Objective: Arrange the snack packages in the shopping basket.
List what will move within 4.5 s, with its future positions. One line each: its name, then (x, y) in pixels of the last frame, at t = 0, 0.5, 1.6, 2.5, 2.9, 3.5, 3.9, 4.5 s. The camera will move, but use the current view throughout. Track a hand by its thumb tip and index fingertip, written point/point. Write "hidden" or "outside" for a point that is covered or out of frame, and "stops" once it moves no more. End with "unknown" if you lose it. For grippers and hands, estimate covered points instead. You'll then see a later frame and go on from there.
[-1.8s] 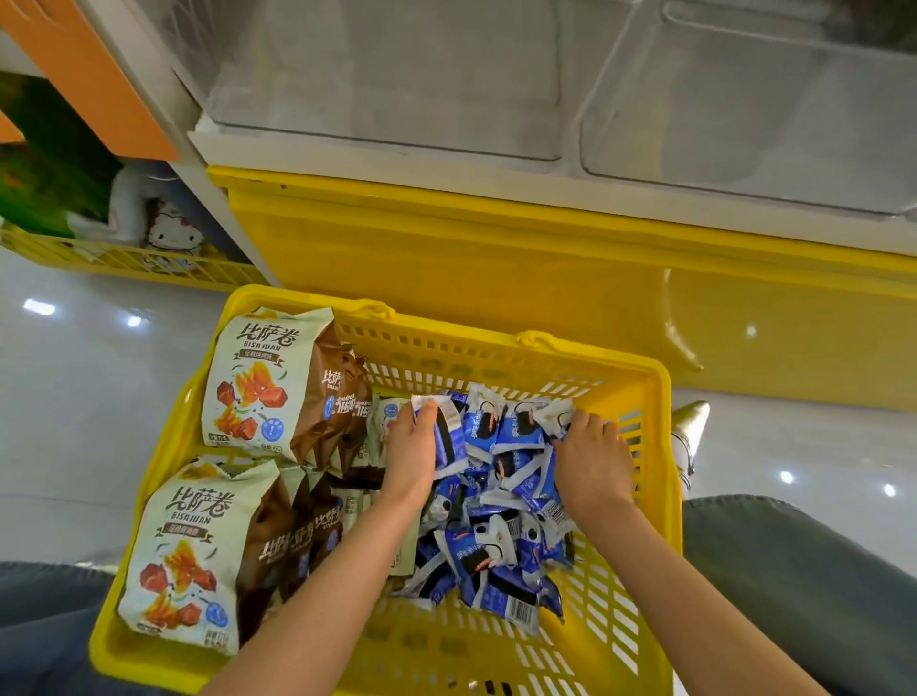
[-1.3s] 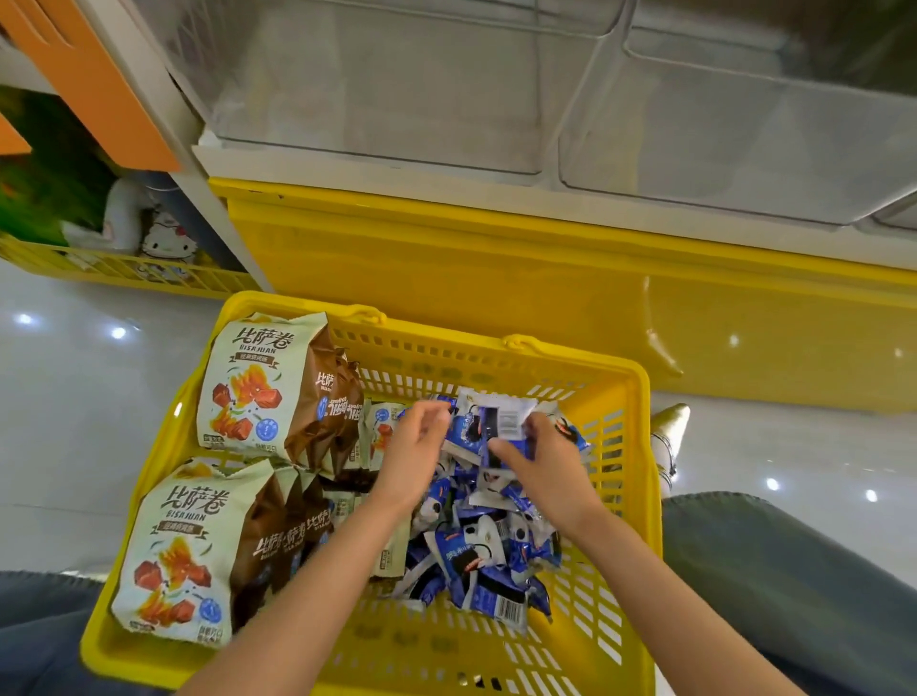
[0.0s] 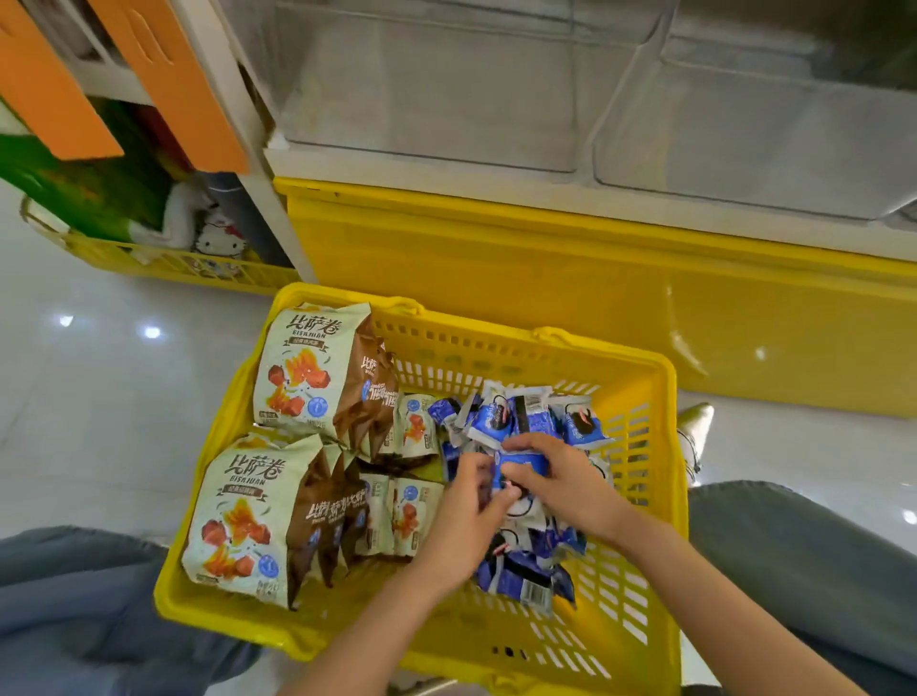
cream and brown pizza roll snack bag: (258, 517) (258, 517) (280, 533) (212, 589) (231, 545) (237, 530) stops
left hand: (516, 483)/(506, 463) (263, 413)/(267, 380) (268, 483)/(270, 464) (206, 493)/(224, 460) (195, 472)/(219, 471) (255, 365)/(272, 378) (248, 354)/(257, 346) (460, 438)/(454, 426)
right hand: (496, 460)/(494, 441) (491, 514)/(495, 488) (438, 480)/(446, 487) (214, 546)/(282, 463) (258, 505)/(303, 461) (423, 433)/(426, 433) (426, 433)/(415, 429) (527, 430)/(537, 392)

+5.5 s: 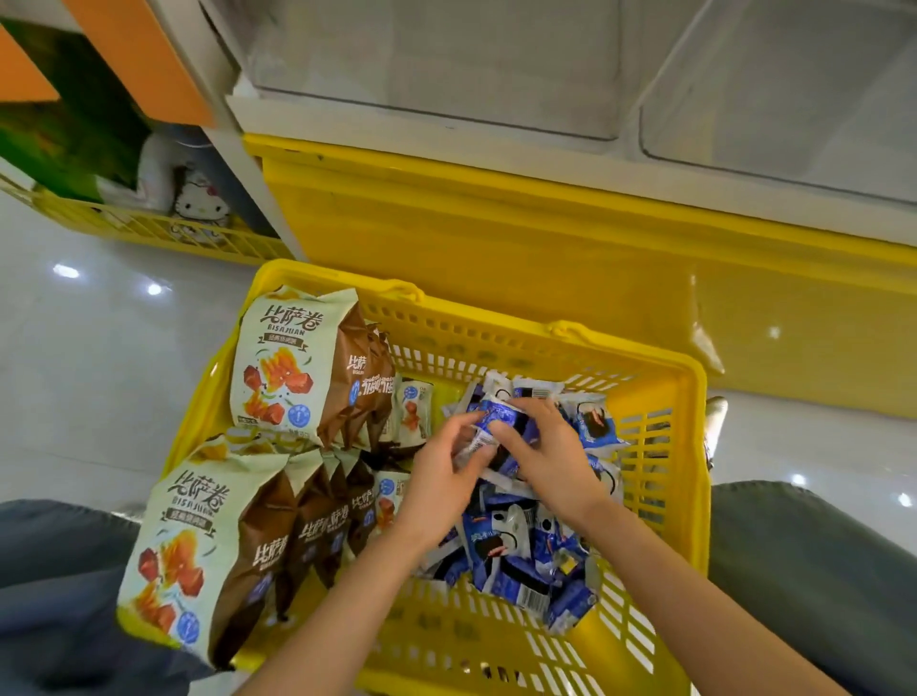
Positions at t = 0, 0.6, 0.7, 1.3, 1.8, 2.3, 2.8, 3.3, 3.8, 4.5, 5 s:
bunch of small blue cookie packets: (527, 502) (520, 497) (518, 497) (527, 520) (521, 502) (535, 471) (535, 473) (518, 507) (527, 492) (523, 496) (536, 504)
left hand: (490, 441)/(488, 407) (464, 480)/(456, 473) (460, 473)/(454, 462) (479, 498)/(488, 470) (169, 473)/(174, 436) (164, 474)/(180, 454) (163, 472)/(179, 455) (278, 498)/(288, 461) (476, 557)/(462, 530) (436, 499)/(436, 509) (531, 473)/(521, 454)
right hand: (489, 418)/(502, 392) (540, 438)/(560, 420) (542, 425)/(565, 404) (470, 504)/(474, 477) (480, 517)/(486, 470) (421, 548)/(415, 510) (419, 567)/(439, 509) (502, 506)/(524, 473) (551, 513)/(569, 474) (566, 506)/(569, 464) (623, 447)/(626, 415)

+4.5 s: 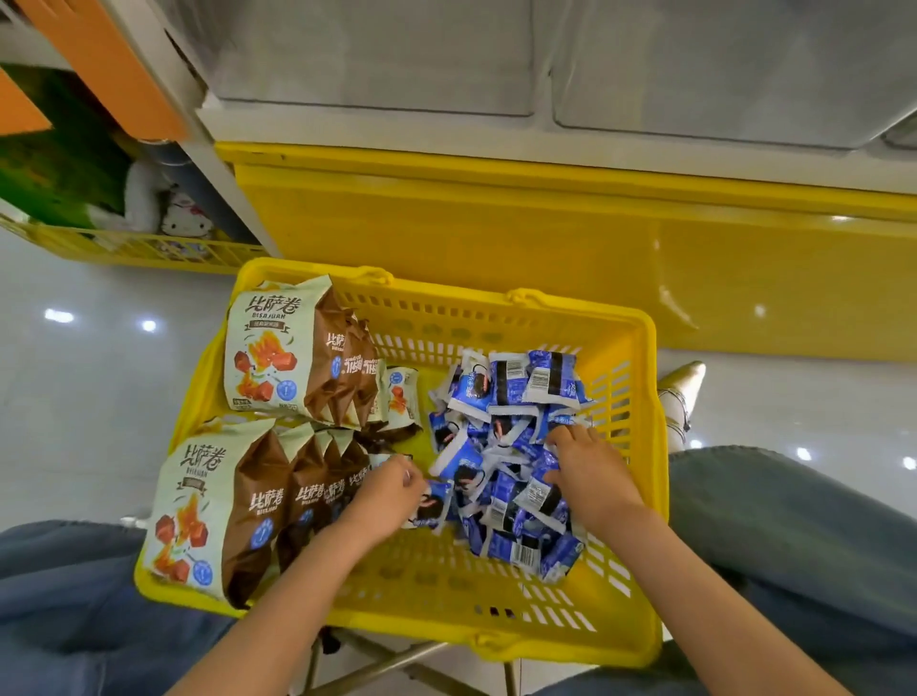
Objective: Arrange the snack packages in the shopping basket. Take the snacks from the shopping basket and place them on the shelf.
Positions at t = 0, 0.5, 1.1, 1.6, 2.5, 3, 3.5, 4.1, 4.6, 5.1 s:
cream and brown pizza roll snack bag: (281, 347) (281, 347) (281, 347) (281, 347) (158, 354) outside (8, 368) outside outside outside
cream and brown pizza roll snack bag: (209, 509) (209, 509) (209, 509) (209, 509) (209, 509) (202, 525) (246, 458) (720, 17) outside outside
bunch of small blue cookie packets: (509, 462) (515, 460) (515, 464) (515, 402) stops
left hand: (425, 468)/(425, 477) (503, 426)/(494, 412) (564, 360)/(551, 336) (324, 377)/(329, 338) (18, 386)/(112, 359) outside outside unknown
right hand: (545, 462)/(545, 425) (583, 394)/(584, 366) (646, 366)/(650, 341) (503, 354)/(502, 326) (133, 351)/(190, 332) (179, 504)/(236, 497) (237, 456)/(280, 433) outside/(636, 54) outside outside

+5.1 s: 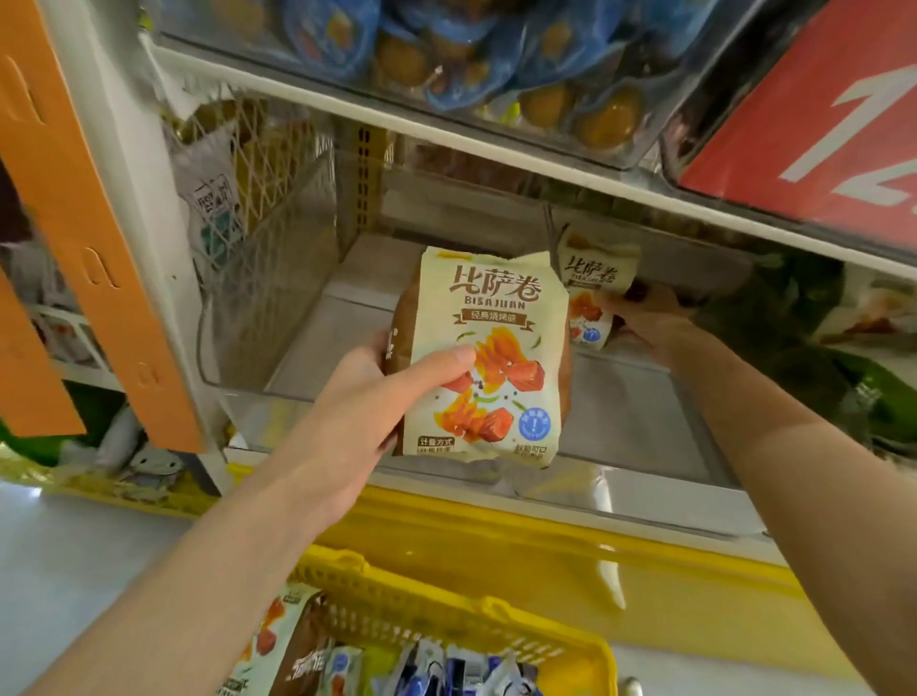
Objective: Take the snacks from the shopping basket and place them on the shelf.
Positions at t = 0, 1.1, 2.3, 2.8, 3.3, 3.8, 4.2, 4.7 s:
cream and brown pizza roll snack bag: (483, 359) (671, 452) (654, 304) (670, 306) stops
left hand: (481, 366)/(465, 336) (691, 475)/(646, 372) (608, 481)/(622, 473) (626, 468)/(641, 450) (401, 672)/(404, 595) outside outside outside
right hand: (590, 291)/(599, 287) (698, 492)/(709, 381) (693, 289)/(700, 250) (668, 387)/(657, 367) outside/(549, 630) outside outside outside

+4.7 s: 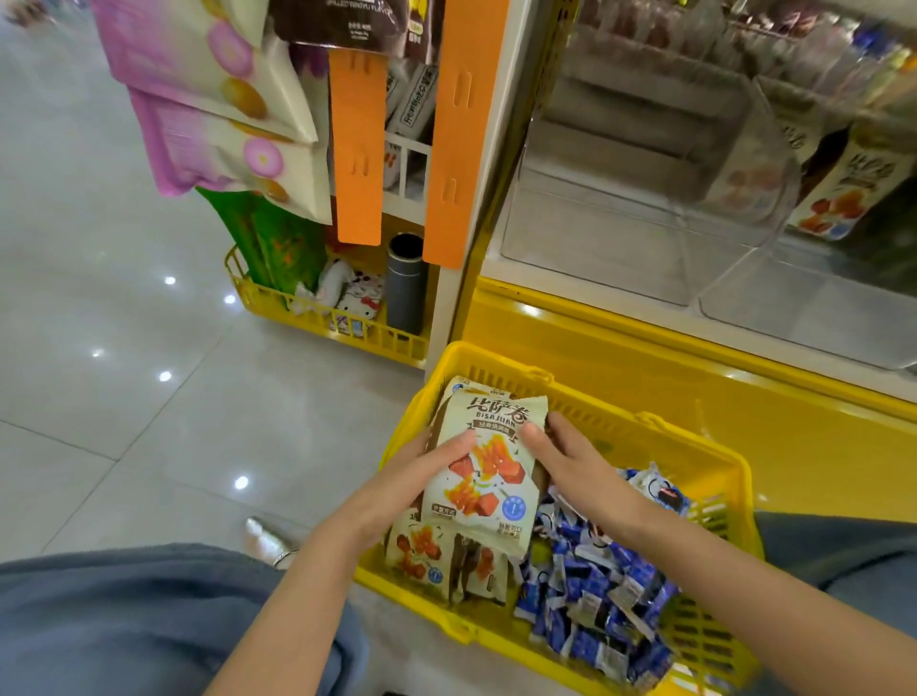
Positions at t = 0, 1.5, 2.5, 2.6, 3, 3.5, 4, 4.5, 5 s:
cream and brown pizza roll snack bag: (484, 468) (408, 395) (437, 379) (456, 372) (585, 354) (750, 214) (733, 194) (733, 183) (794, 210)
cream and brown pizza roll snack bag: (466, 392) (485, 439) (508, 413) (519, 417) (645, 414) outside (811, 192) (782, 193) (805, 181)
left hand: (482, 433)/(476, 424) (411, 397)/(372, 387) (433, 381)/(407, 367) (444, 370)/(432, 367) (580, 347)/(550, 336) (741, 211)/(707, 208) (743, 192)/(690, 193) (739, 183)/(690, 180) (796, 229)/(749, 187)
right hand: (523, 426)/(508, 420) (481, 401)/(502, 378) (521, 419)/(539, 422) (535, 416)/(554, 408) (673, 395)/(654, 381) outside (808, 198)/(849, 163) (777, 195)/(781, 189) (883, 144)/(901, 110)

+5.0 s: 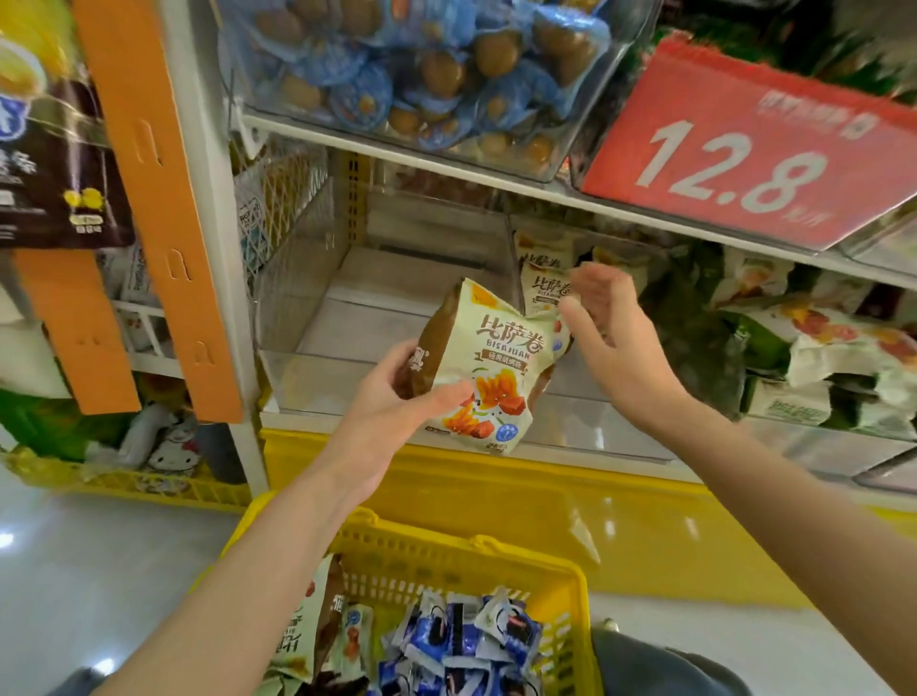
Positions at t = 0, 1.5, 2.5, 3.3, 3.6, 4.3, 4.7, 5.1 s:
cream and brown pizza roll snack bag: (484, 367) (612, 315) (631, 382) (614, 327) stops
left hand: (479, 391)/(458, 340) (588, 412)/(587, 404) (568, 415)/(579, 374) (485, 374)/(487, 369) (545, 323)/(546, 294) (535, 340)/(528, 297) (494, 401)/(496, 364) (241, 549)/(245, 527)
right hand: (555, 296)/(574, 261) (611, 313)/(624, 263) (639, 402)/(633, 382) (626, 301)/(619, 289) (646, 271)/(630, 252) (606, 318)/(616, 269) (581, 408)/(583, 372) (416, 570)/(411, 537)

